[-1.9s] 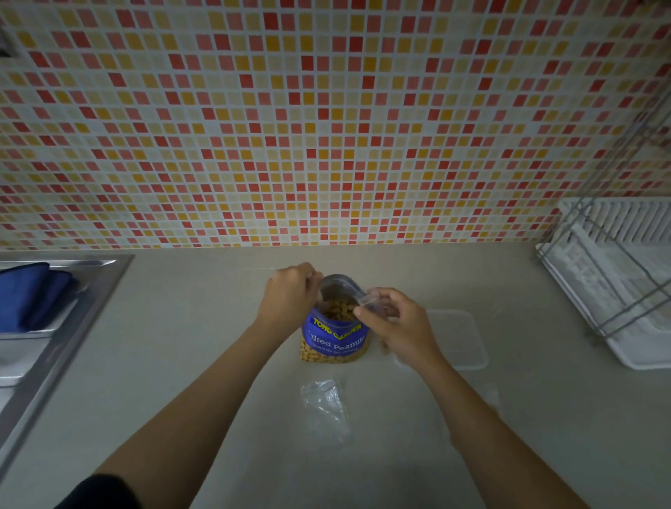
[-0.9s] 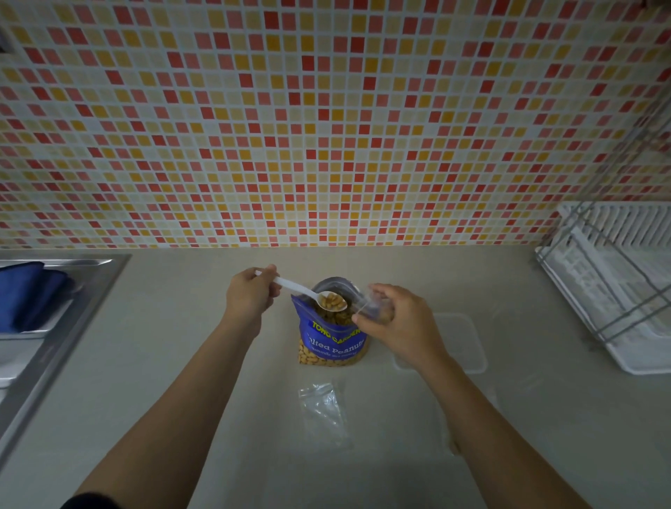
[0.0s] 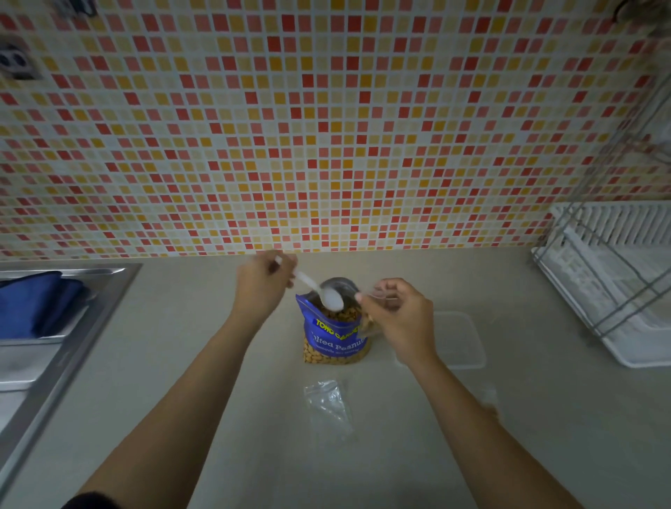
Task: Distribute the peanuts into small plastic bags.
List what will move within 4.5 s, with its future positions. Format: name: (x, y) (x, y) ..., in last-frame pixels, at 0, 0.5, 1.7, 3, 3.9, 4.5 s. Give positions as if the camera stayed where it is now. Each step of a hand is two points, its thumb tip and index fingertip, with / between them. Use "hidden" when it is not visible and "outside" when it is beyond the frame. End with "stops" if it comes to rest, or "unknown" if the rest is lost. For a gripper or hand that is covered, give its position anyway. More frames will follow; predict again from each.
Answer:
white plastic spoon: (311, 283) (307, 298) (307, 298) (307, 298) (307, 298) hidden
small clear plastic bag: (372, 312) (386, 325) (436, 418) (428, 424) stops
small clear plastic bag: hidden hidden hidden (354, 409) (333, 359) (349, 319)
left hand: (291, 254)/(295, 265) (383, 354)/(378, 343) (438, 437)/(417, 405) (312, 412)/(312, 387) (318, 346)/(320, 349) (319, 297)/(327, 299)
right hand: (358, 296)/(373, 291) (377, 312)/(395, 318) (466, 427)/(457, 410) (367, 392)/(366, 388) (342, 374)/(348, 332) (350, 345)/(360, 289)

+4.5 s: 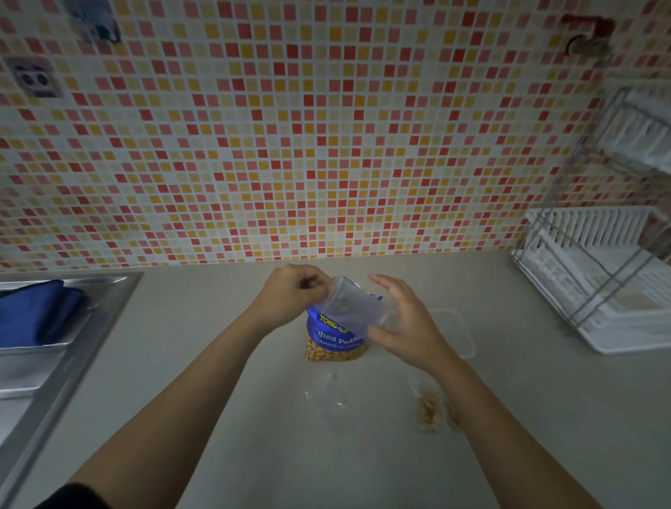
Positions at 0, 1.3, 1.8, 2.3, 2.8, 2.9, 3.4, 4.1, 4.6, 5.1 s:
white plastic spoon: hidden (319, 293) (329, 296) (311, 289) (326, 262) (339, 256) (335, 294) (324, 294) (329, 300) (327, 298)
small clear plastic bag: (354, 305) (374, 305) (374, 306) (377, 295) (354, 286) (354, 281) (373, 296) (384, 304) stops
left hand: (326, 287)/(333, 289) (311, 278)/(312, 285) (311, 284)/(318, 288) (284, 275)/(290, 278) (319, 240)/(321, 245) (336, 236)/(337, 242) (331, 276)/(332, 280) (299, 273)/(305, 279) (316, 283)/(324, 290) (311, 283)/(321, 287)
right hand: (357, 327)/(363, 279) (355, 315)/(364, 292) (357, 316)/(365, 294) (360, 307)/(374, 279) (336, 293)/(349, 272) (337, 285)/(350, 268) (354, 301)/(368, 281) (366, 299)/(377, 284) stops

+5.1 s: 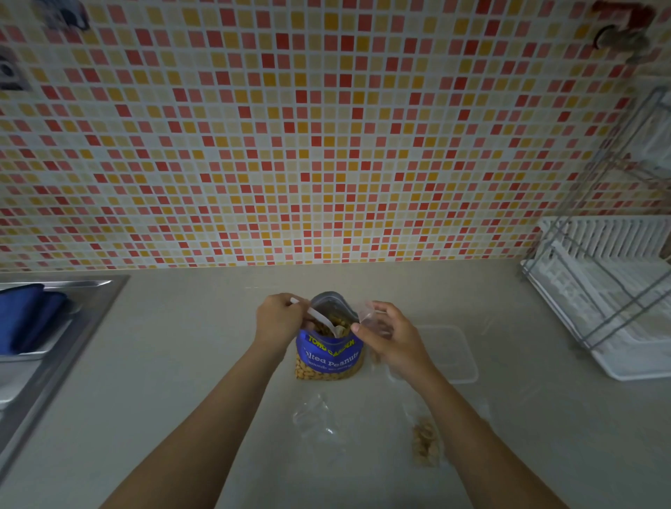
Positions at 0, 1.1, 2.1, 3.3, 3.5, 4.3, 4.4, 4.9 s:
white plastic spoon: (318, 316) (293, 307) (309, 315) stops
small clear plastic bag: (374, 326) (368, 316) (367, 329) (395, 442) stops
small clear plastic bag: (319, 426) (319, 426) (319, 426) (319, 426) (319, 426) (319, 427) (314, 424) (320, 337)
left hand: (299, 301)/(309, 306) (262, 291)/(268, 293) (297, 296)/(290, 289) (392, 459)/(380, 430) (398, 461)/(388, 435) (299, 426)/(300, 422) (296, 424)/(295, 420) (290, 317)/(298, 306)
right hand: (353, 326)/(367, 305) (349, 326)/(365, 294) (348, 318)/(374, 311) (428, 470)/(419, 445) (435, 476)/(422, 440) (331, 442)/(339, 423) (332, 446)/(337, 416) (337, 333)/(347, 315)

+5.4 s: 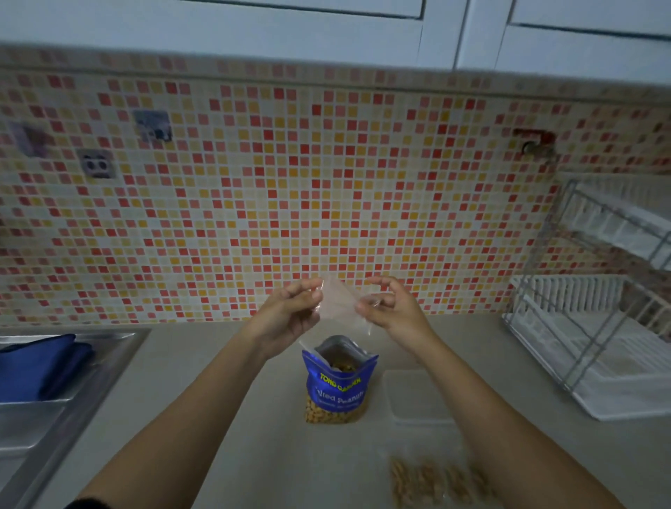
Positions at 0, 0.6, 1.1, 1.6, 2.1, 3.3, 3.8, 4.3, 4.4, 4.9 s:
white plastic spoon: (317, 356) (317, 356) (317, 356) (317, 356) hidden (332, 354) (334, 355) (330, 353) (329, 352) (310, 326)
small clear plastic bag: (342, 305) (349, 302) (345, 327) (347, 342) (347, 345) (368, 355) (371, 357) (386, 350) (386, 351) (367, 350)
left hand: (320, 294)/(324, 280) (323, 307)/(330, 302) (323, 318)/(328, 311) (322, 328)/(332, 323) (331, 336)/(326, 317) (323, 335)/(322, 349) (324, 337)/(327, 354) (303, 336)/(313, 347) (298, 337)/(307, 346) (279, 309)/(286, 314)
right hand: (354, 305)/(366, 281) (358, 315)/(365, 293) (363, 331)/(366, 323) (365, 350)/(365, 326) (333, 361)/(343, 318) (354, 365)/(361, 348) (356, 370)/(361, 350) (369, 359)/(378, 334) (369, 360)/(377, 334) (352, 360)/(361, 333)

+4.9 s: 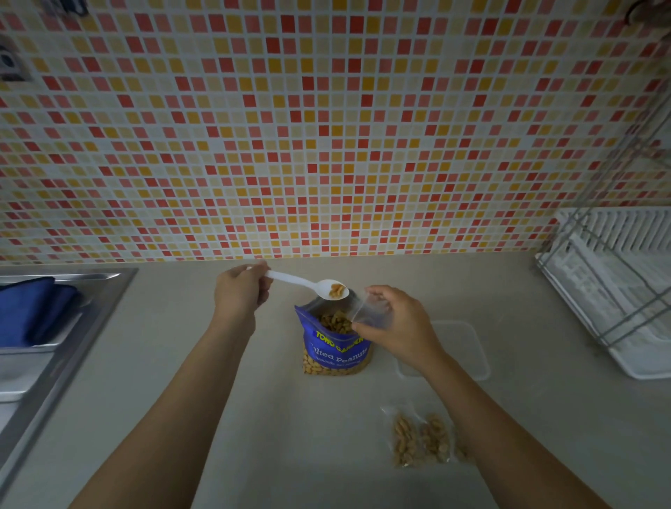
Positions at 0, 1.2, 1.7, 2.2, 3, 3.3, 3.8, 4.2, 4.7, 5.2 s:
white plastic spoon: (301, 281) (316, 308) (321, 311) (326, 308) (301, 279) (301, 278) (298, 276) (324, 270) (322, 305) (316, 304)
small clear plastic bag: (371, 311) (375, 316) (378, 317) (388, 317) (358, 306) (355, 306) (360, 307) (352, 306) (366, 317) (374, 346)
left hand: (263, 261)/(272, 267) (300, 283)/(301, 299) (302, 289)/(311, 302) (295, 287)/(304, 296) (269, 254)/(275, 260) (268, 253)/(275, 259) (265, 254)/(271, 258) (316, 238)/(317, 249) (314, 277)/(311, 279) (364, 387)/(365, 376)
right hand: (352, 324)/(364, 290) (357, 326)/(368, 305) (357, 330)/(367, 306) (368, 322)/(378, 297) (340, 321)/(351, 292) (336, 321)/(349, 293) (345, 322)/(356, 293) (335, 315)/(348, 289) (348, 306)/(374, 297) (357, 346)/(385, 341)

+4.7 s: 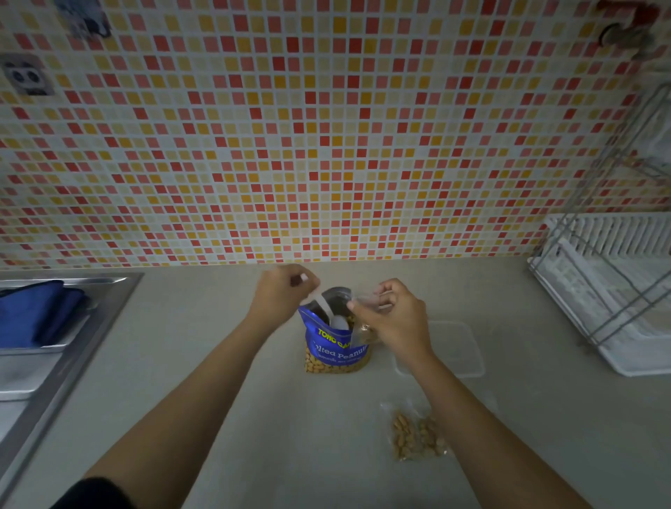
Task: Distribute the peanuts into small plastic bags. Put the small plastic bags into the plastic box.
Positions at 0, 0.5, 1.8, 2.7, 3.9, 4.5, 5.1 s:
white plastic spoon: (324, 304) (318, 304) (318, 304) (296, 276) (279, 369) stops
small clear plastic bag: (366, 315) (373, 342) (377, 428) (376, 434) stops
left hand: (316, 277)/(313, 280) (364, 381)/(366, 371) (374, 454)/(376, 447) (266, 268)/(272, 270) (308, 321)/(315, 302) (295, 318)/(302, 315) (298, 316)/(301, 317)
right hand: (348, 304)/(373, 296) (357, 341)/(384, 337) (407, 448)/(401, 435) (382, 324)/(373, 306) (371, 331)/(367, 317) (375, 320)/(373, 317) (309, 318)/(314, 318)

